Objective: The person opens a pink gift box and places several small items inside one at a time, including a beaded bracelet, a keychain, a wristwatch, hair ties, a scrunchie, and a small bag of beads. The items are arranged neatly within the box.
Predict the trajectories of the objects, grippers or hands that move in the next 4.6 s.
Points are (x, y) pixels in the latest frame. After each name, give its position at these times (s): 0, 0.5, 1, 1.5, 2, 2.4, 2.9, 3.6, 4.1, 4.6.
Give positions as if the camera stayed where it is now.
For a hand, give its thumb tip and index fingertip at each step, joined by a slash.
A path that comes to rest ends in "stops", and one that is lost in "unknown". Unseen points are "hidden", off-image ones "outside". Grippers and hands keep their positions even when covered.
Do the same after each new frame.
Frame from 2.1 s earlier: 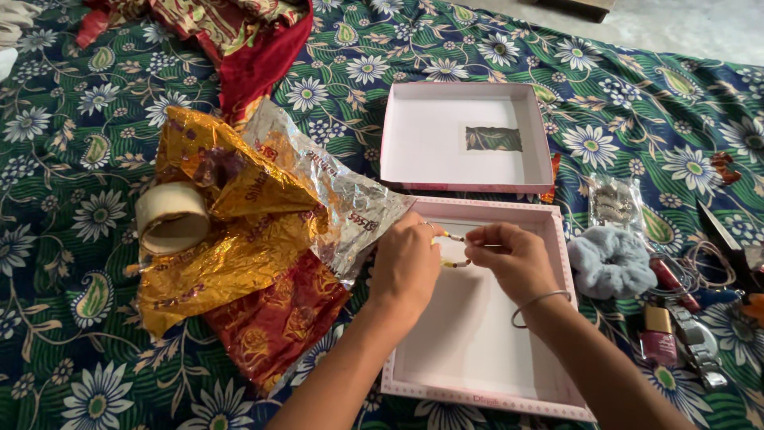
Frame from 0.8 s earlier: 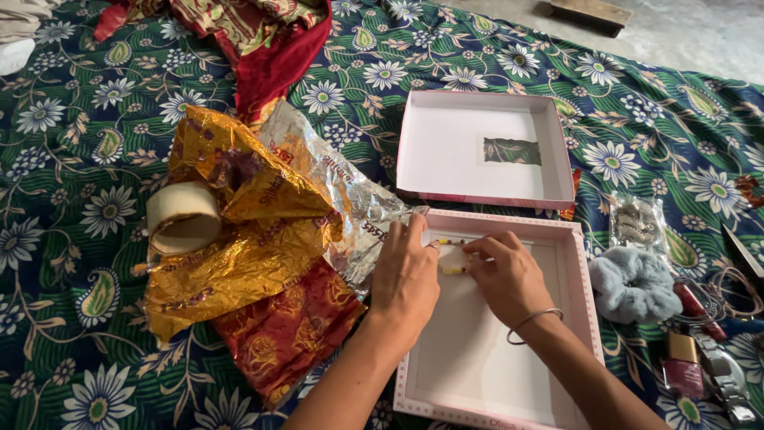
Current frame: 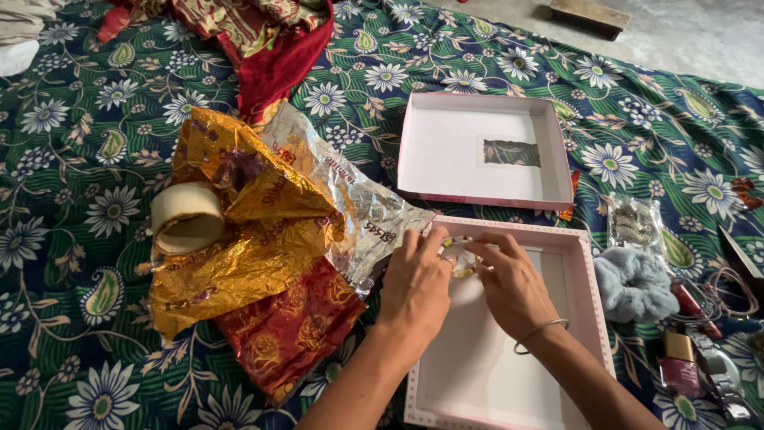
left hand: (445, 271)/(443, 268) (435, 284)/(438, 248) (432, 293)/(440, 250) (437, 279)/(434, 266) (434, 279)/(443, 273) (443, 292)/(452, 278) (549, 295)/(541, 294) (742, 385)/(720, 367) (758, 368)/(746, 357) outside
right hand: (484, 270)/(468, 248) (475, 275)/(463, 257) (470, 281)/(463, 255) (469, 278)/(463, 256) (487, 286)/(477, 266) (519, 308)/(512, 274) (613, 327)/(598, 307) (727, 381)/(717, 358) outside outside

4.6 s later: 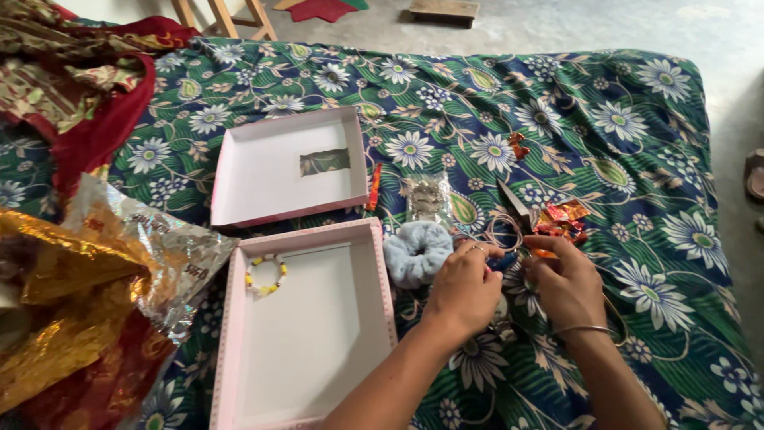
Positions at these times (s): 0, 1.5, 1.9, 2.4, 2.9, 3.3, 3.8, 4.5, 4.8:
blue cartoon figure keychain: hidden (491, 258) (443, 256) (380, 277) (329, 305) (316, 322) (313, 368) (303, 350) (305, 381)
left hand: (497, 272)/(499, 255) (485, 231)/(486, 229) (435, 240)/(447, 242) (358, 279)/(372, 279) (299, 309)/(334, 306) (290, 334)/(318, 324) (297, 369)/(304, 355) (262, 366)/(280, 366) (287, 367)/(277, 367)
right hand: (535, 259)/(529, 240) (515, 251)/(497, 258) (485, 262)/(459, 261) (439, 277)/(435, 249) (386, 290)/(389, 265) (360, 288)/(360, 261) (321, 298)/(323, 270) (295, 320)/(295, 297) (289, 324)/(294, 298)

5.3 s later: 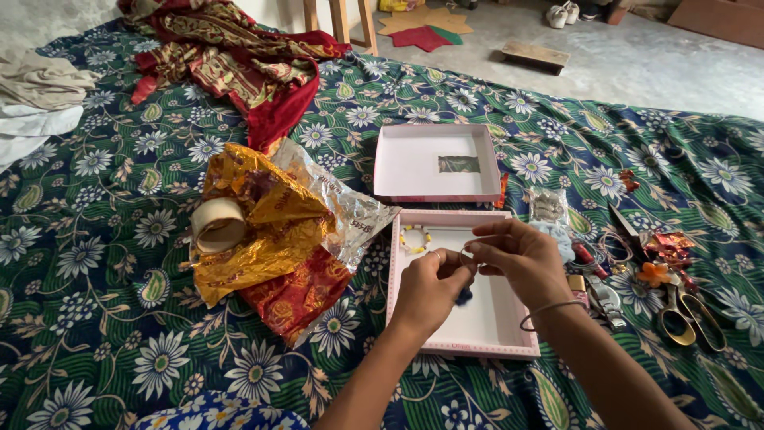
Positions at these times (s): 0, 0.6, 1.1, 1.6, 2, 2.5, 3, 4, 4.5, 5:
blue cartoon figure keychain: (464, 290) (471, 285) (462, 274) (456, 273) (454, 271) (442, 278) (428, 282) (427, 286) (429, 279) (435, 270)
left hand: (471, 267)/(469, 271) (467, 257)/(473, 264) (448, 243)/(449, 247) (435, 237)/(440, 232) (433, 233)/(443, 235) (428, 239)/(429, 240) (426, 239)/(423, 239) (416, 247)/(422, 241) (436, 284)/(428, 266) (443, 279)/(435, 263)
right hand: (477, 247)/(477, 233) (485, 244)/(478, 239) (467, 279)/(466, 268) (467, 272)/(452, 262) (456, 279)/(455, 273) (446, 289)/(446, 281) (429, 290)/(435, 284) (432, 286)/(439, 283) (449, 273)/(438, 263) (454, 254)/(439, 239)

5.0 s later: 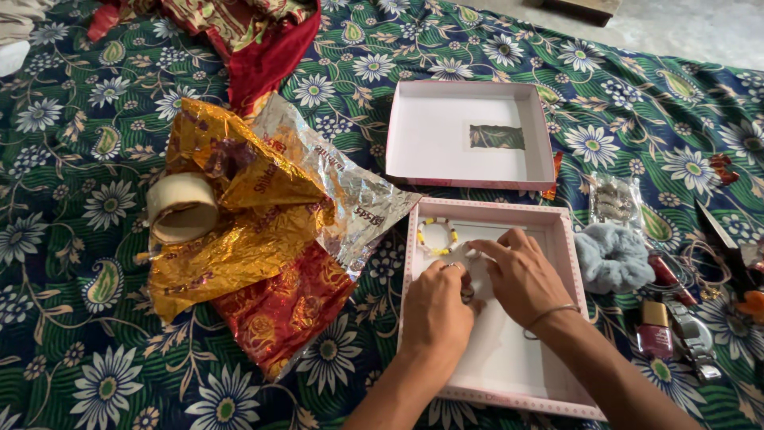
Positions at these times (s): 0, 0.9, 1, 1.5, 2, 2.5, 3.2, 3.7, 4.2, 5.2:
blue cartoon figure keychain: (466, 287) (469, 278) (468, 285) (456, 311) (460, 310) (480, 306) (478, 307) (480, 307) (479, 305) (473, 300)
left hand: (478, 303)/(468, 281) (480, 292)/(466, 269) (477, 296)/(463, 270) (448, 326)/(446, 307) (465, 335)/(452, 307) (478, 325)/(471, 305) (488, 333)/(470, 305) (487, 328)/(477, 309) (494, 332)/(475, 305) (635, 320)/(619, 307)
right hand: (492, 264)/(472, 243) (488, 254)/(471, 231) (488, 258)/(472, 236) (472, 279)/(455, 264) (473, 275)/(456, 264) (492, 270)/(475, 256) (493, 271)/(473, 259) (494, 270)/(475, 258) (496, 272)/(477, 256) (751, 302)/(738, 281)

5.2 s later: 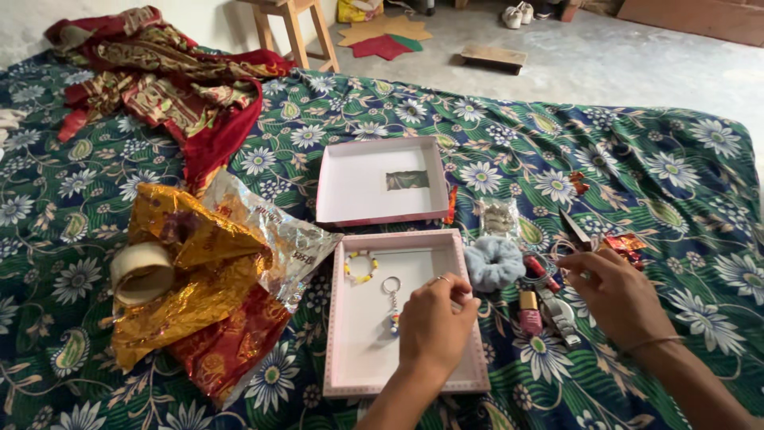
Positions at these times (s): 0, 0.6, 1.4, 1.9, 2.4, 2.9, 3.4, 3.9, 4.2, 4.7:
silver wristwatch with blue dial: (560, 314) (560, 314) (560, 314) (560, 314) (560, 314) (560, 314) (560, 314) (574, 318) (570, 284) (523, 282)
left hand: (476, 300)/(468, 293) (533, 306)/(528, 301) (561, 290)/(562, 269) (557, 292)/(563, 271) (573, 314)/(572, 311) (558, 309)/(575, 286) (566, 300)/(565, 271) (574, 319)/(579, 317) (576, 279)/(576, 262) (519, 266)/(519, 255)
right hand: (569, 277)/(562, 263) (594, 288)/(590, 278) (576, 270)/(573, 262) (575, 276)/(574, 270) (575, 279)/(571, 274) (577, 278)/(573, 271) (577, 277)/(572, 271) (582, 271)/(578, 265) (591, 264)/(582, 259) (543, 289)/(532, 283)

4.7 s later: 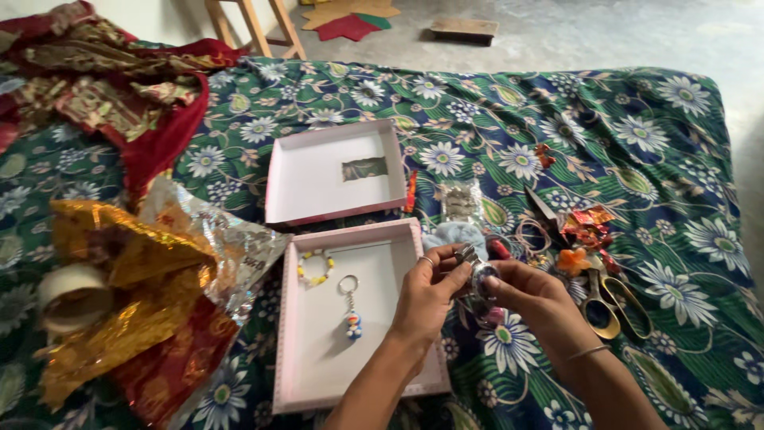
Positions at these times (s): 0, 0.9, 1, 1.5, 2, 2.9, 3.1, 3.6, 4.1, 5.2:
silver wristwatch with blue dial: (481, 276) (343, 315) (336, 314) (299, 329) (301, 332) (302, 359) (306, 356) (305, 352) (330, 356) (348, 372)
left hand: (467, 264)/(468, 250) (332, 290)/(342, 285) (318, 294)/(330, 293) (287, 294)/(315, 299) (309, 305)/(323, 281) (316, 340)/(327, 304) (321, 346)/(320, 306) (315, 348)/(325, 329) (313, 357)/(320, 338) (318, 368)/(324, 358)
right hand: (496, 285)/(487, 278) (364, 307)/(350, 286) (361, 312)/(352, 281) (320, 326)/(326, 276) (318, 353)/(329, 281) (334, 314)/(328, 297) (347, 312)/(345, 297) (350, 310)/(351, 300) (379, 338)/(381, 329) (397, 361)/(404, 348)

